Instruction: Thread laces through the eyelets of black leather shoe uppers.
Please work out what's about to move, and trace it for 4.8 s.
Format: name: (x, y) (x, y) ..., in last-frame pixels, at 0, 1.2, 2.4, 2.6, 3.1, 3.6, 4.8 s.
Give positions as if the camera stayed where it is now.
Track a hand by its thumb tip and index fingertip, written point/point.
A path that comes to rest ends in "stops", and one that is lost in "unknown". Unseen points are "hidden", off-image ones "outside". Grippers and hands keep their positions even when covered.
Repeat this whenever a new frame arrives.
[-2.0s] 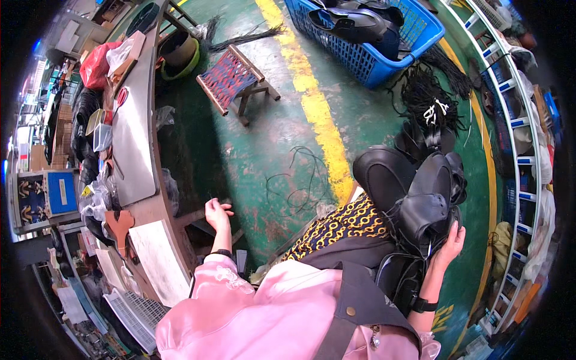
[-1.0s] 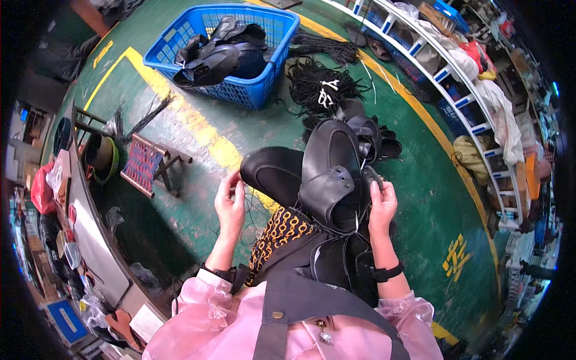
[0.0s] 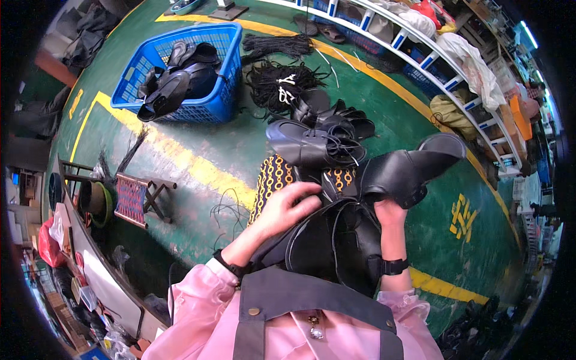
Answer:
black leather shoe upper: (407, 174) (408, 184) (348, 145) stops
black leather shoe upper: (311, 144) (340, 121) (297, 169) (290, 162) (271, 163) (273, 167) (269, 177)
thin black lace: (335, 144) (357, 135) (310, 188) (305, 186) (296, 180) (282, 184) (227, 167)
left hand: (314, 208)/(317, 192) (345, 147)/(332, 114) (296, 222)/(276, 184) (291, 214)/(268, 176) (289, 211)/(294, 185) (274, 192)/(275, 189) (183, 152)/(195, 144)
right hand: (407, 181)/(396, 167) (383, 167)/(374, 172) (409, 137)/(407, 131) (322, 177)/(319, 154) (298, 179)/(308, 145) (304, 190)/(293, 166) (291, 186)/(293, 185)

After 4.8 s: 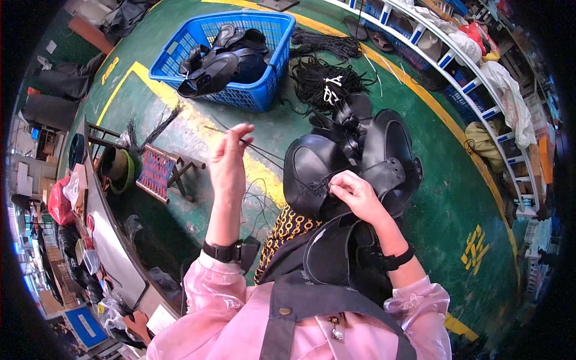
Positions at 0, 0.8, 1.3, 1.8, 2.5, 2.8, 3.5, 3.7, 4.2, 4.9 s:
black leather shoe upper: (317, 177) (332, 170) (328, 167) (324, 162) (313, 165) (323, 161) (313, 161) (313, 156) (311, 157) (316, 154)
thin black lace: (275, 160) (341, 178) (328, 176) (314, 177) (353, 208) (338, 169) (317, 180) (294, 192) (226, 193) (298, 172)
left hand: (231, 137)/(243, 131) (309, 193)/(313, 171) (310, 196)/(313, 194) (273, 182)/(277, 187) (332, 227)/(338, 229) (221, 264)/(259, 288) (296, 189)/(298, 185) (261, 199)/(264, 196) (158, 203)/(158, 200) (286, 166)/(286, 169)
right hand: (332, 190)/(334, 189) (376, 159)/(386, 153) (341, 200)/(345, 164) (345, 184)/(353, 172) (345, 181)/(350, 175) (349, 176)/(356, 172) (351, 174)/(357, 172) (352, 169)/(358, 168) (350, 174)/(354, 169) (356, 167)/(360, 166)

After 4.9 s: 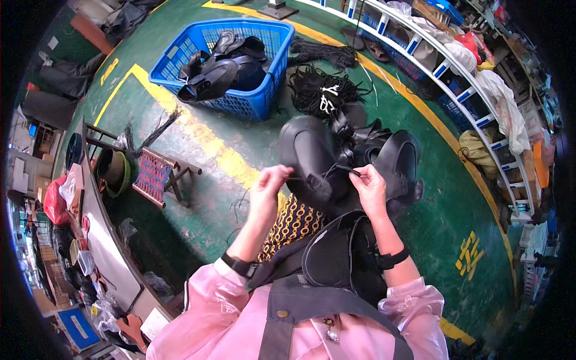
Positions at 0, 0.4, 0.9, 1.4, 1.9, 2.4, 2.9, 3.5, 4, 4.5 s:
black leather shoe upper: (313, 162) (337, 155) (333, 160) (332, 161) (328, 161) (332, 158) (340, 156) (375, 167) (375, 167) hidden
black leather shoe upper: (329, 252) (329, 252) (329, 252) (329, 252) (329, 252) (329, 252) (329, 252) (376, 242) (395, 227) (428, 172)
black leather shoe upper: (367, 261) (367, 261) (367, 261) (367, 261) (367, 261) (367, 261) (367, 261) (399, 255) (423, 246) (443, 194)
thin black lace: (297, 178) (217, 194) (177, 264) (214, 272) (227, 222) (224, 221) (232, 230) stops
left hand: (283, 173)/(284, 176) (119, 217)/(121, 221) (166, 261)/(167, 265) (217, 279)/(218, 280) (235, 220)/(235, 221) (246, 222)/(247, 218) (298, 206)/(302, 200) (366, 225)/(375, 211) (374, 219)/(413, 198) (404, 203)/(408, 174)
right hand: (352, 175)/(355, 174) (373, 168)/(377, 172) (377, 166)/(383, 170) (383, 163)/(389, 169) (379, 166)/(384, 171) (376, 169)/(380, 170) (365, 167)/(369, 165) (387, 259)/(386, 233) (427, 237)/(416, 225) (495, 161)/(491, 156)

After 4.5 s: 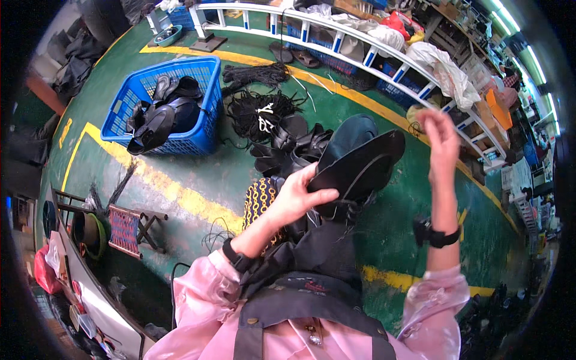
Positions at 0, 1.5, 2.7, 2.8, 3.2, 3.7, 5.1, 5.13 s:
black leather shoe upper: (347, 157) (262, 182) (249, 197) (251, 197) (246, 190) (251, 183) (267, 183) (269, 180)
black leather shoe upper: (364, 173) (332, 203) stops
thin black lace: hidden (265, 191) (196, 200) (255, 199) (266, 193) (271, 201) (145, 276) (143, 281)
left hand: (337, 194)/(337, 165) (265, 210)/(256, 209) (145, 199)/(142, 186) (168, 197)/(142, 184) (266, 210)/(255, 187) (258, 223)/(259, 218) (115, 273)/(118, 274) (122, 275)/(125, 276)
right hand: (425, 121)/(420, 117) (304, 205)/(306, 177) (276, 204)/(271, 191) (277, 201)/(273, 190) (277, 196)/(274, 186) (296, 178)/(296, 181) (313, 175)/(310, 176) (316, 175)/(313, 175)

